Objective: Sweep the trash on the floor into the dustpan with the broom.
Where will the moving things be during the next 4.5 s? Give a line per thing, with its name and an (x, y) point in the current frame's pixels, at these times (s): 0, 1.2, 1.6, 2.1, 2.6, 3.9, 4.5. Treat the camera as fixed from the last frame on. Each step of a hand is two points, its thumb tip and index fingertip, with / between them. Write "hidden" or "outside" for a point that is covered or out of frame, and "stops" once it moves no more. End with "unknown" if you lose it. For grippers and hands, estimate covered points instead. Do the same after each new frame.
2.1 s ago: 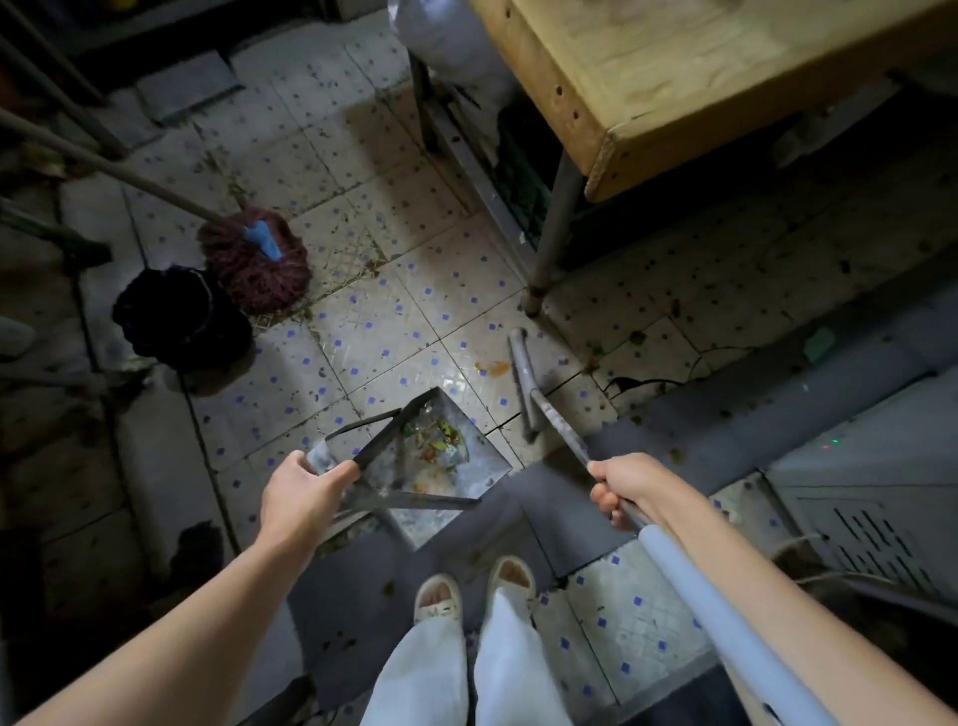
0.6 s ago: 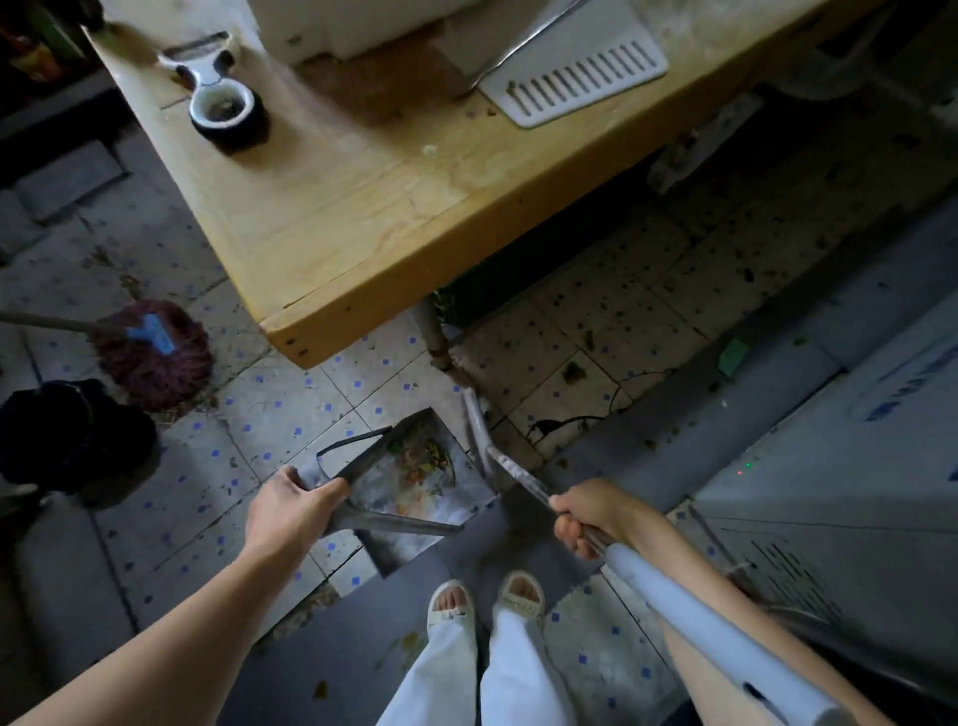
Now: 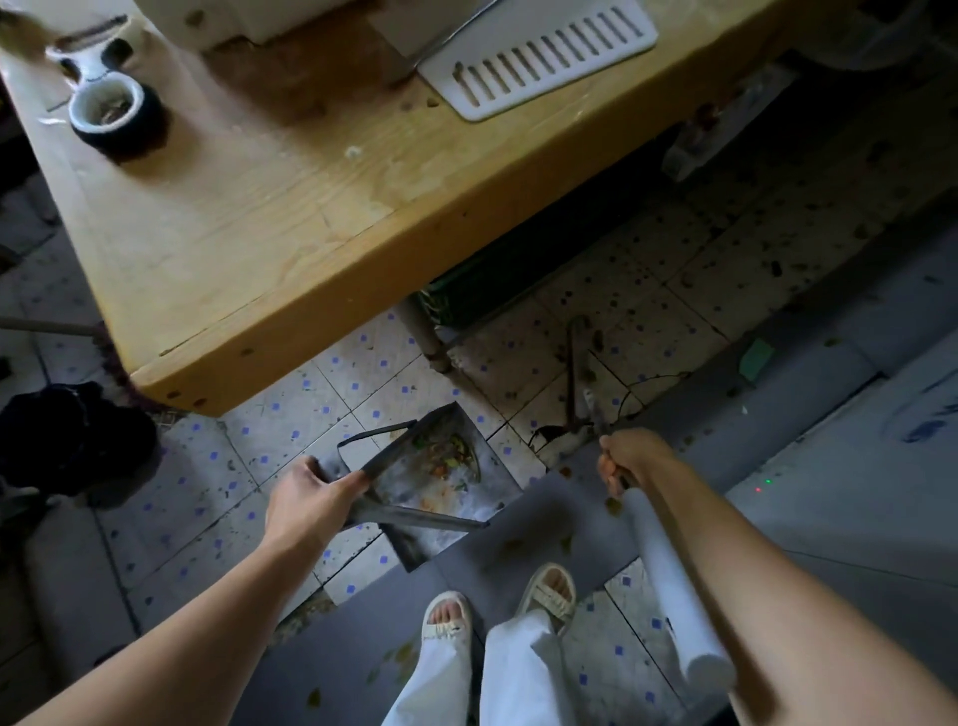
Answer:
broom with gray handle: (603, 434) (648, 370) (606, 352) (700, 335) (683, 417) (638, 613) (577, 465)
long-handled metal dustpan: (437, 484) (518, 414) (528, 395) (578, 372) (550, 414) (494, 478) (477, 442)
left hand: (364, 476)/(346, 483) (455, 410)/(441, 409) (476, 389)/(459, 388) (536, 370)/(509, 374) (506, 402)/(485, 402) (459, 447)/(443, 451) (445, 429)/(430, 424)
right hand: (597, 446)/(597, 452) (652, 386)/(660, 391) (610, 357)/(618, 359) (698, 337)/(704, 340) (697, 430)/(706, 436) (633, 619)/(629, 629) (561, 474)/(559, 476)

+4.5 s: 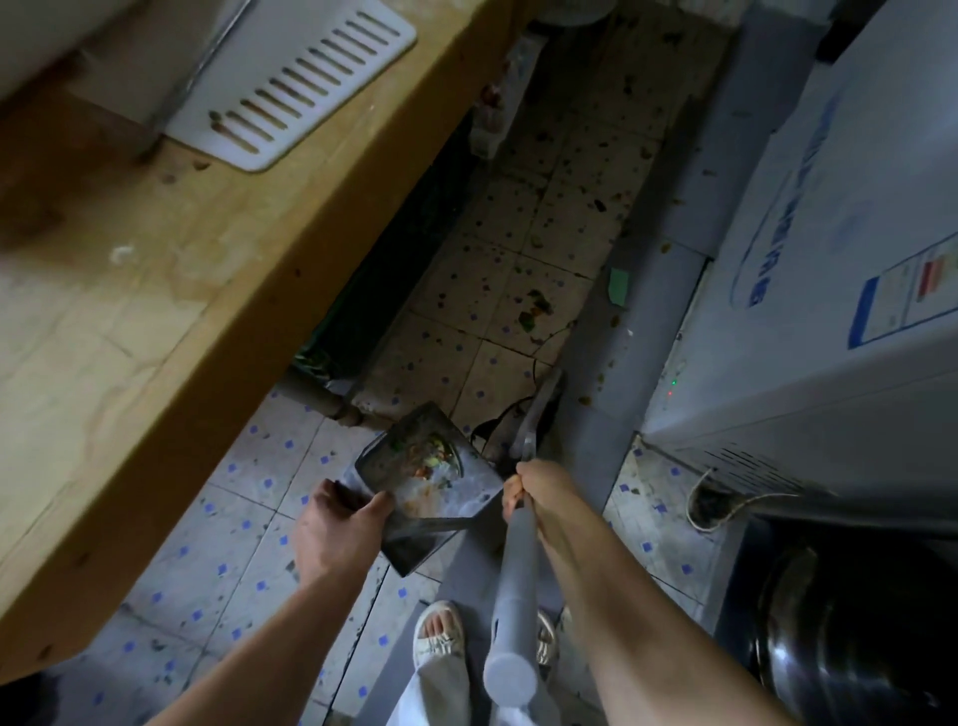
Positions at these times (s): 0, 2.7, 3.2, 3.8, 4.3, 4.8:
broom with gray handle: (525, 457) hidden (625, 172) (591, 252) (611, 200) (643, 127)
long-handled metal dustpan: (424, 485) (564, 197) (545, 193) (492, 279) (524, 236) (555, 171)
left hand: (385, 490)/(367, 492) (554, 188)/(518, 202) (527, 186)/(476, 197) (458, 263)/(422, 291) (500, 231)/(459, 254) (547, 154)/(503, 205)

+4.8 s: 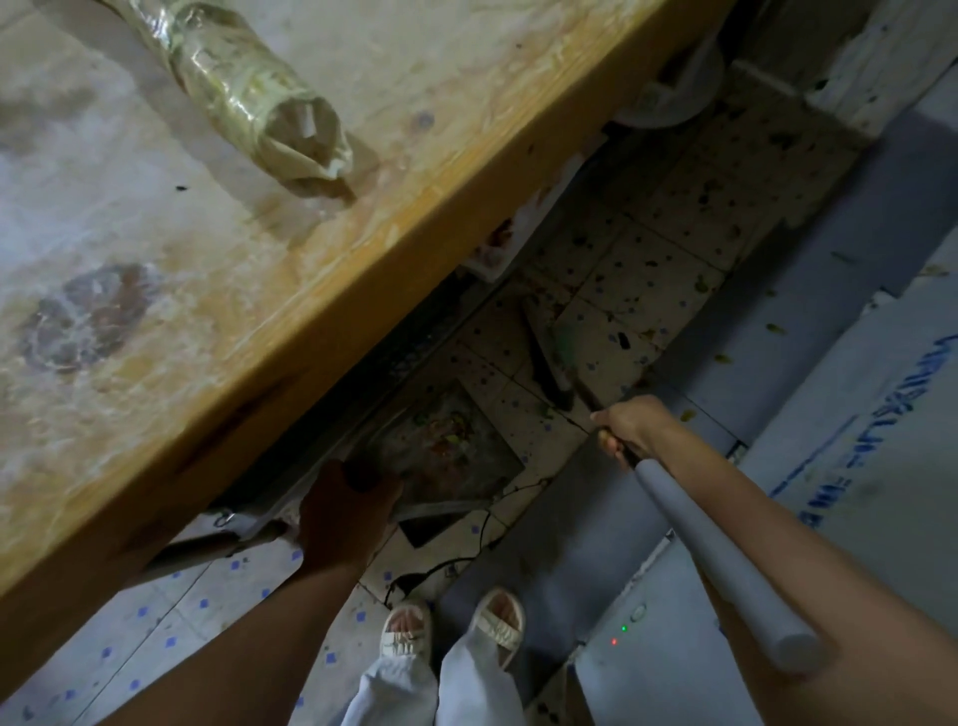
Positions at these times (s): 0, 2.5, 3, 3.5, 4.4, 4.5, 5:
broom with gray handle: (593, 407) (634, 361) (626, 305) (683, 267) (708, 344) (716, 334) (718, 284)
long-handled metal dustpan: (442, 457) (494, 418) (541, 357) (561, 321) (568, 348) (577, 339) (612, 294)
left hand: (409, 463)/(372, 474) (441, 416)/(415, 432) (507, 334)/(460, 354) (533, 310)/(469, 302) (530, 325)/(478, 313) (544, 320)/(496, 308) (584, 287)/(529, 275)
right hand: (594, 425)/(604, 434) (637, 371)/(641, 380) (636, 309)/(634, 309) (682, 271)/(690, 268) (711, 357)/(734, 363) (716, 347)/(736, 351) (709, 298)/(719, 303)

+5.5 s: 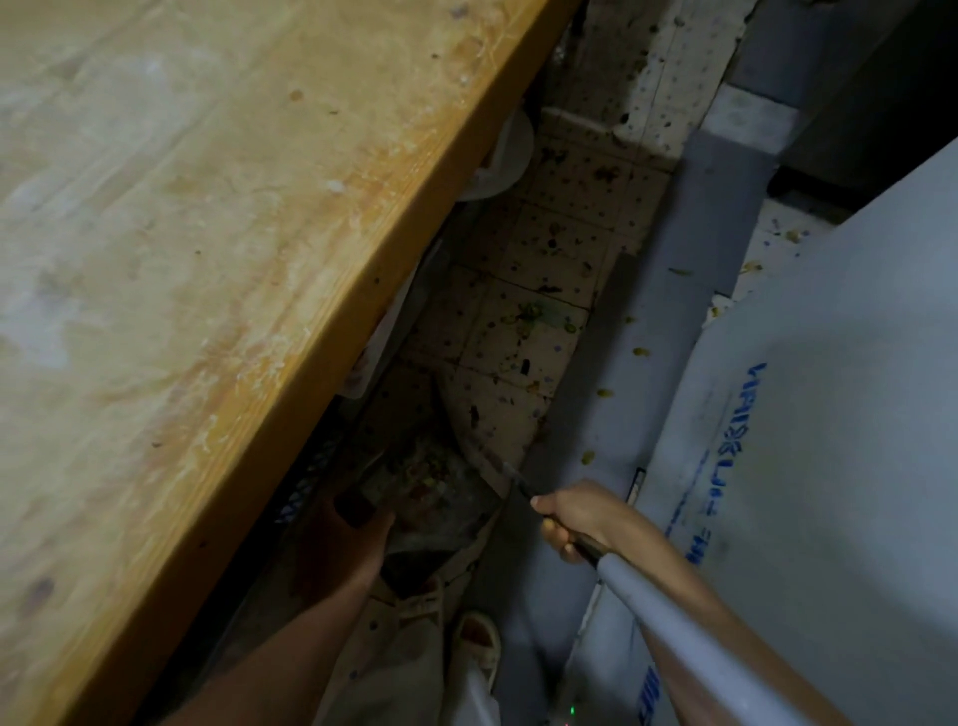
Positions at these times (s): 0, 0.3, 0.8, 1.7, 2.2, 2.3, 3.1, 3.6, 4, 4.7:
broom with gray handle: (530, 494) (519, 464) (533, 448) (563, 442) (580, 548) (574, 536) (534, 455) (529, 442) (518, 456) (534, 448)
long-handled metal dustpan: (425, 501) (414, 505) (421, 476) (432, 477) (437, 472) (437, 472) (443, 465) (452, 447) (461, 443) (454, 449)
left hand: (388, 499)/(331, 486) (375, 506)/(329, 502) (393, 480)/(338, 474) (408, 476)/(351, 474) unknown
right hand: (535, 505)/(543, 520) (519, 480)/(524, 497) (537, 457)/(543, 469) (556, 460)/(559, 474) (567, 557)/(564, 558) unknown

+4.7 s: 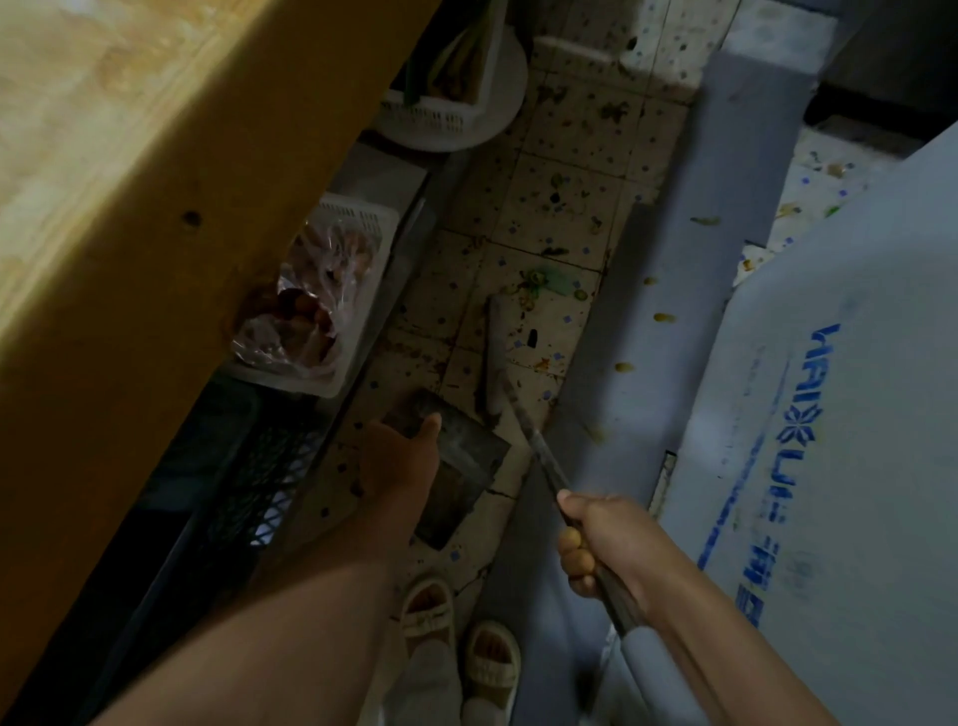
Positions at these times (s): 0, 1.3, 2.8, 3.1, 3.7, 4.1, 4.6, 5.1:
broom with gray handle: (549, 467) (584, 435) (550, 481) (535, 510) (535, 510) (552, 538) (540, 545) (562, 508)
long-handled metal dustpan: (445, 463) (468, 421) (443, 465) (445, 467) (436, 487) (440, 491) (438, 499) (416, 520)
left hand: (431, 410)/(371, 420) (457, 368)/(398, 382) (425, 412)/(361, 425) (428, 412)/(369, 426) (423, 432)/(361, 445) (425, 453)/(369, 469) (424, 450)/(364, 463) (394, 453)/(331, 477)
right hand: (557, 493)/(561, 516) (590, 474)/(595, 490) (555, 512)/(551, 527) (542, 522)/(536, 536) (543, 530)/(536, 548) (563, 555)/(549, 573) (555, 548)/(541, 569) (571, 526)/(562, 543)

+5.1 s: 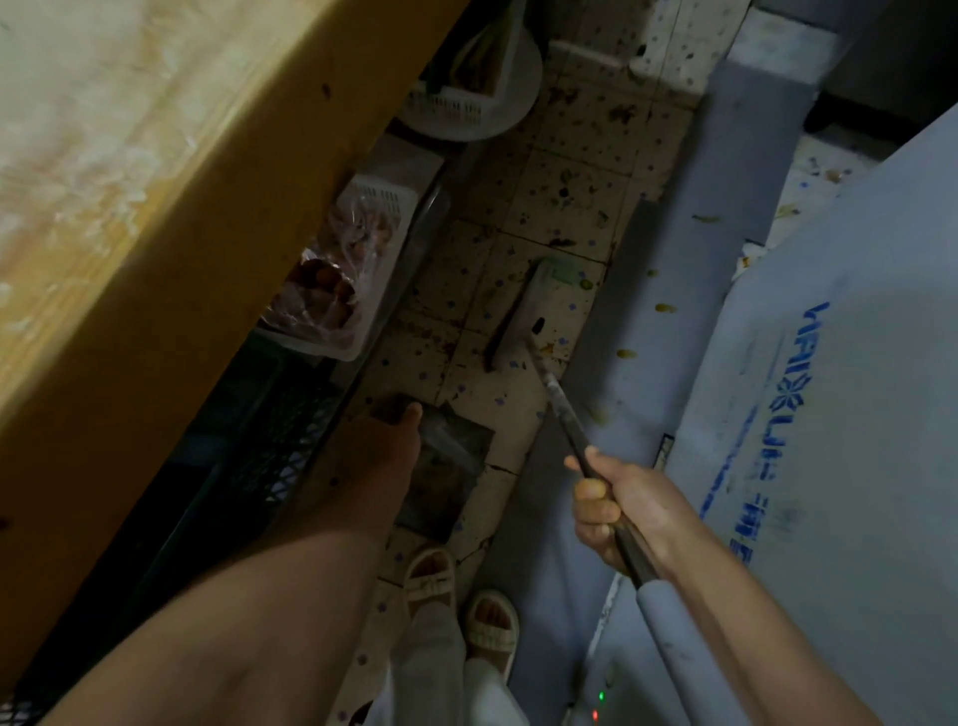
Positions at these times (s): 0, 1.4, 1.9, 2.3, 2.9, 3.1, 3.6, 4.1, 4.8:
broom with gray handle: (573, 431) (601, 433) (537, 486) (570, 463) (638, 430) (639, 418) (582, 411) (631, 274) (649, 237)
long-handled metal dustpan: (433, 463) (436, 438) (393, 487) (394, 476) (429, 413) (437, 400) (432, 400) (478, 322) (504, 285)
left hand: (415, 398)/(354, 422) (412, 411)/(353, 413) (356, 471)/(296, 482) (353, 469)/(296, 477) (373, 397)/(302, 399) (382, 386)/(317, 382) (392, 381)/(322, 381) (440, 314)/(378, 326) (467, 270)/(410, 277)
right hand: (581, 448)/(572, 458) (613, 459)/(605, 471) (550, 504)/(554, 526) (579, 485)/(585, 504) (657, 444)/(655, 461) (656, 433)/(659, 451) (595, 423)/(607, 438) (636, 292)/(654, 292) (649, 260)/(668, 263)

